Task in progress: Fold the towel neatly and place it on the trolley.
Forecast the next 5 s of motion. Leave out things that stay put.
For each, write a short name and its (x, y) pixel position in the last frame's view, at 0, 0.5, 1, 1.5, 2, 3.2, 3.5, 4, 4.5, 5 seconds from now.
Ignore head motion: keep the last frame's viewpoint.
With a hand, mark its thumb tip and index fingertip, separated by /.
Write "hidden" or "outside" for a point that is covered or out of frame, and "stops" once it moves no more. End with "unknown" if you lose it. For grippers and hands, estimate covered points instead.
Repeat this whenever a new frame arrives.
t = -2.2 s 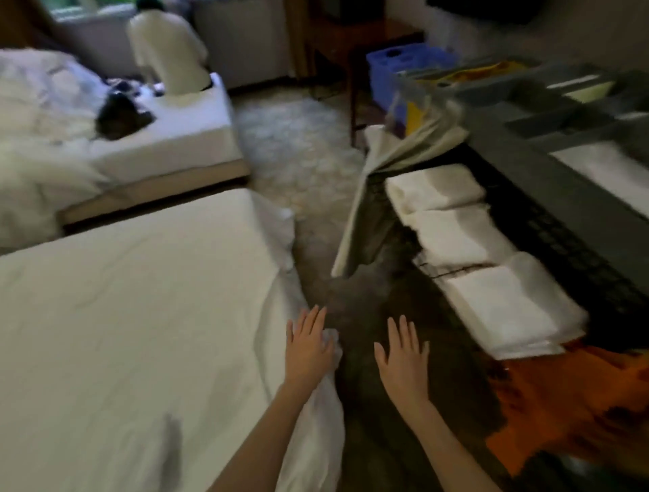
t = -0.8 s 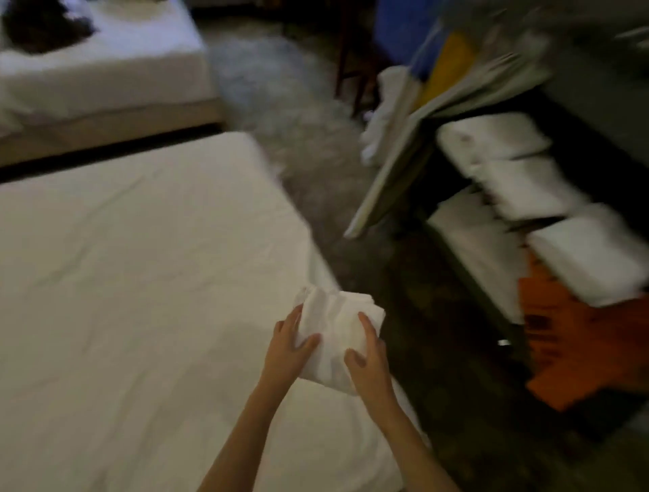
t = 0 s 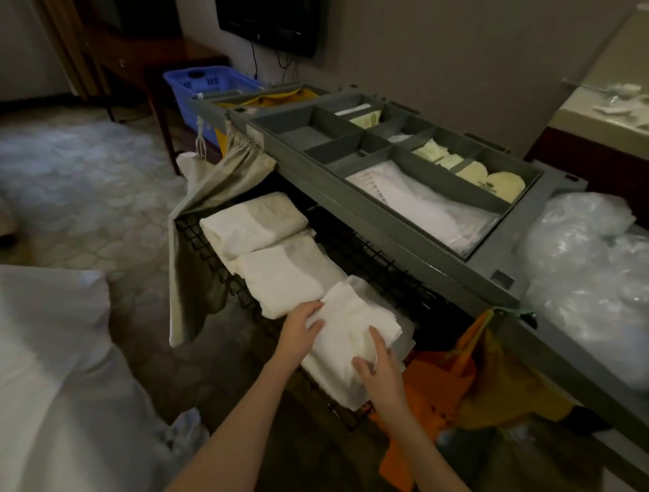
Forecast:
small folded white towel: (345, 335) (343, 327) (287, 242) (282, 248) (280, 259) stops
black wire trolley shelf: (340, 269) (340, 269) (340, 269) (340, 269) (340, 269) (329, 297) (350, 281) (349, 283) (358, 273) (351, 279)
left hand: (324, 320)/(322, 307) (322, 339)/(305, 313) (270, 259)/(258, 235) (265, 264)/(257, 238) (272, 276)/(264, 248) (277, 320)/(285, 292) (304, 296)/(314, 270) (308, 299)/(316, 275) (326, 289)/(330, 267) (315, 286)/(328, 258)
right hand: (356, 353)/(371, 325) (358, 353)/(361, 326) (297, 283)/(310, 259) (290, 280)/(298, 273) (296, 277)/(314, 266) (298, 332)/(313, 314) (326, 315)/(341, 296) (328, 314)/(346, 298) (343, 304)/(361, 288) (353, 318)/(367, 298)

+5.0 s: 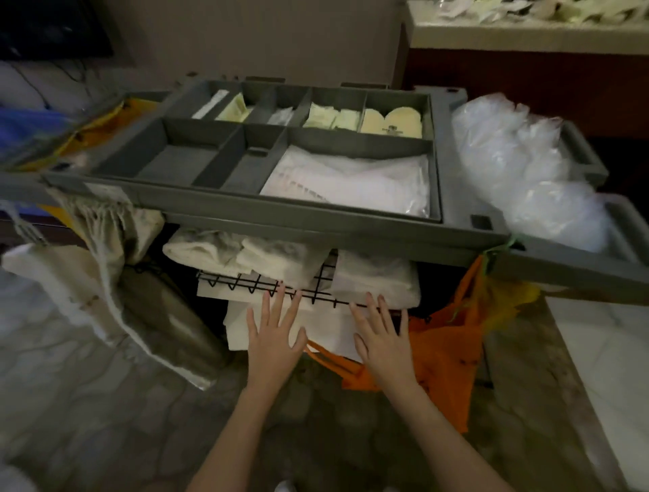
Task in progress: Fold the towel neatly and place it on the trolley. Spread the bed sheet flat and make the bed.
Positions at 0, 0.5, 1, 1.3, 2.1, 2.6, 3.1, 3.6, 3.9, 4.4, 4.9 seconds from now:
left hand: (301, 328)/(295, 289) (419, 460)/(377, 420) outside outside outside outside outside outside outside outside outside
right hand: (358, 334)/(357, 304) (462, 400)/(439, 359) outside outside outside outside outside outside outside outside outside

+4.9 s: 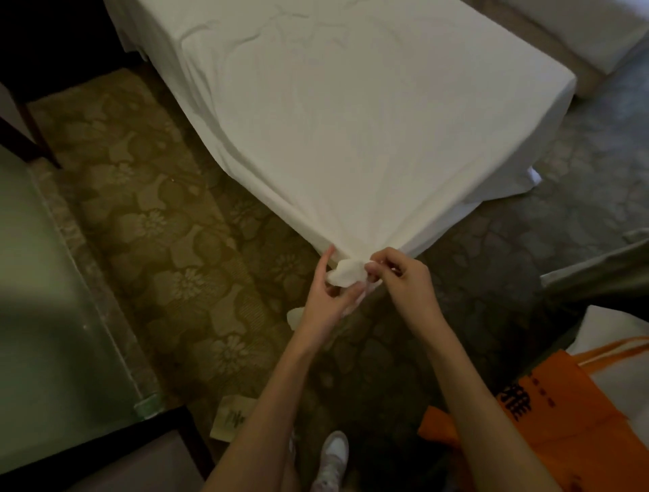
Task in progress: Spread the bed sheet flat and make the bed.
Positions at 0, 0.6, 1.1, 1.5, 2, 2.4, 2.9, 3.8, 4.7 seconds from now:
white bed sheet: (340, 112) (338, 106) (343, 85) (347, 103) (369, 98) (365, 93) (379, 99) (373, 80) (406, 72)
left hand: (364, 283)/(333, 245) (332, 282)/(336, 262) (383, 358)/(335, 289) (375, 396)/(337, 333) (419, 402)/(418, 394) outside/(395, 379) (452, 429)/(412, 397) (478, 473)/(428, 402) (379, 299)/(317, 244)
right hand: (367, 264)/(366, 272) (335, 320)/(341, 302) (365, 322)/(361, 331) (392, 345)/(381, 339) (396, 426)/(400, 411) (515, 449)/outside (530, 454)/(549, 418) (512, 330)/(497, 341) outside/(417, 445)

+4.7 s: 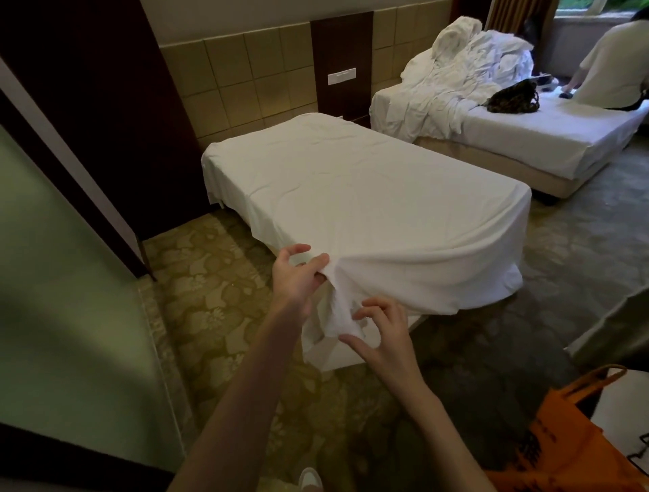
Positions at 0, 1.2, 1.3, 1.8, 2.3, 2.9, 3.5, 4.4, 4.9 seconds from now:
white bed sheet: (360, 203) (354, 184) (352, 177) (305, 153) (271, 134) (242, 108) (250, 136) (228, 112) (213, 117)
left hand: (326, 257)/(311, 247) (301, 197)/(309, 207) (292, 189)/(301, 198) (233, 138)/(239, 141) (206, 134)/(213, 135) (205, 118)/(211, 119) (208, 162)/(213, 165) (180, 120)/(187, 125) (151, 125)/(159, 128)
right hand: (340, 334)/(350, 318) (356, 259)/(355, 256) (353, 248)/(352, 249) (310, 189)/(313, 188) (273, 118)/(277, 123) (252, 91)/(252, 92) (249, 137)/(251, 139) (234, 95)/(237, 97) (214, 97)/(218, 100)

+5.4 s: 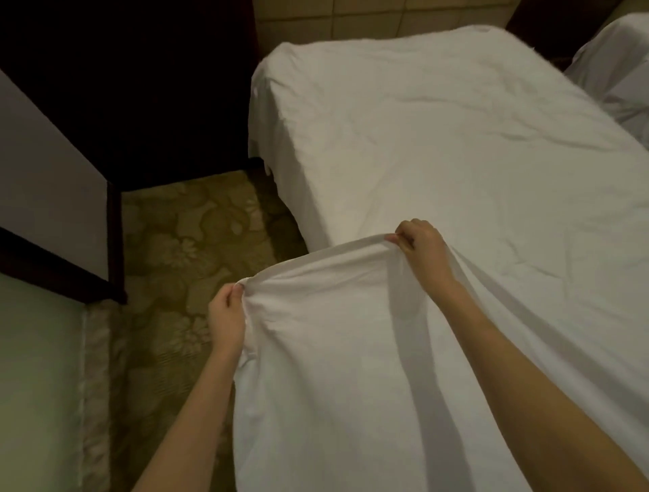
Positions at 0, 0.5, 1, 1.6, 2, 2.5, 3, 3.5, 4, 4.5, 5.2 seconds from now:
white bed sheet: (416, 243) (407, 227) (459, 255) (459, 255) outside outside outside outside outside outside outside
left hand: (237, 285)/(251, 290) (275, 281)/(277, 284) (340, 321)/(337, 291) outside outside outside outside outside outside outside outside
right hand: (389, 233)/(402, 247) (374, 246)/(378, 251) (425, 334)/(431, 302) outside outside outside outside outside outside outside outside

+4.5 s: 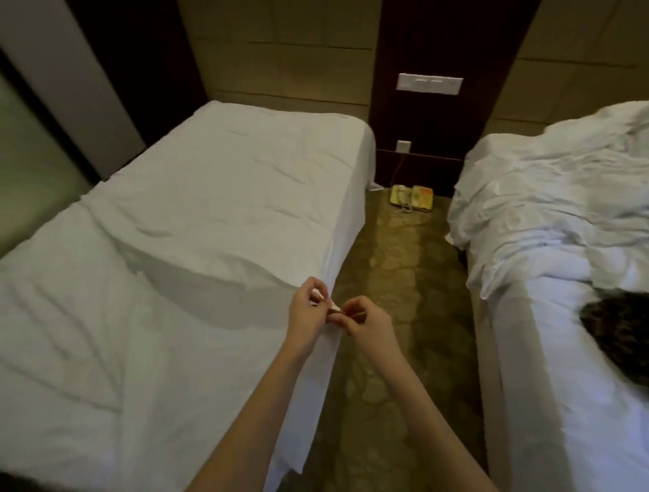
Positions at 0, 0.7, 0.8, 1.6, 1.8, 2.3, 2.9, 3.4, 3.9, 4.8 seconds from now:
white bed sheet: (193, 274) (243, 230) (254, 224) (360, 150) (353, 145) (334, 108) (338, 84) (338, 107) (338, 139) (340, 138)
left hand: (325, 298)/(328, 298) (284, 294)/(287, 302) (277, 298)/(281, 308) (382, 143)/(389, 145) (386, 112)/(386, 108) (384, 84)/(387, 86) (370, 71)/(372, 73) (373, 103)/(374, 105) (370, 130)/(370, 132) (367, 129)/(366, 131)
right hand: (333, 313)/(340, 307) (286, 274)/(288, 278) (280, 274)/(283, 277) (366, 132)/(369, 134) (375, 103)/(377, 106) (388, 82)/(388, 84) (390, 85)/(390, 89) (391, 113)/(390, 116) (381, 144)/(380, 146) (374, 151)/(377, 155)

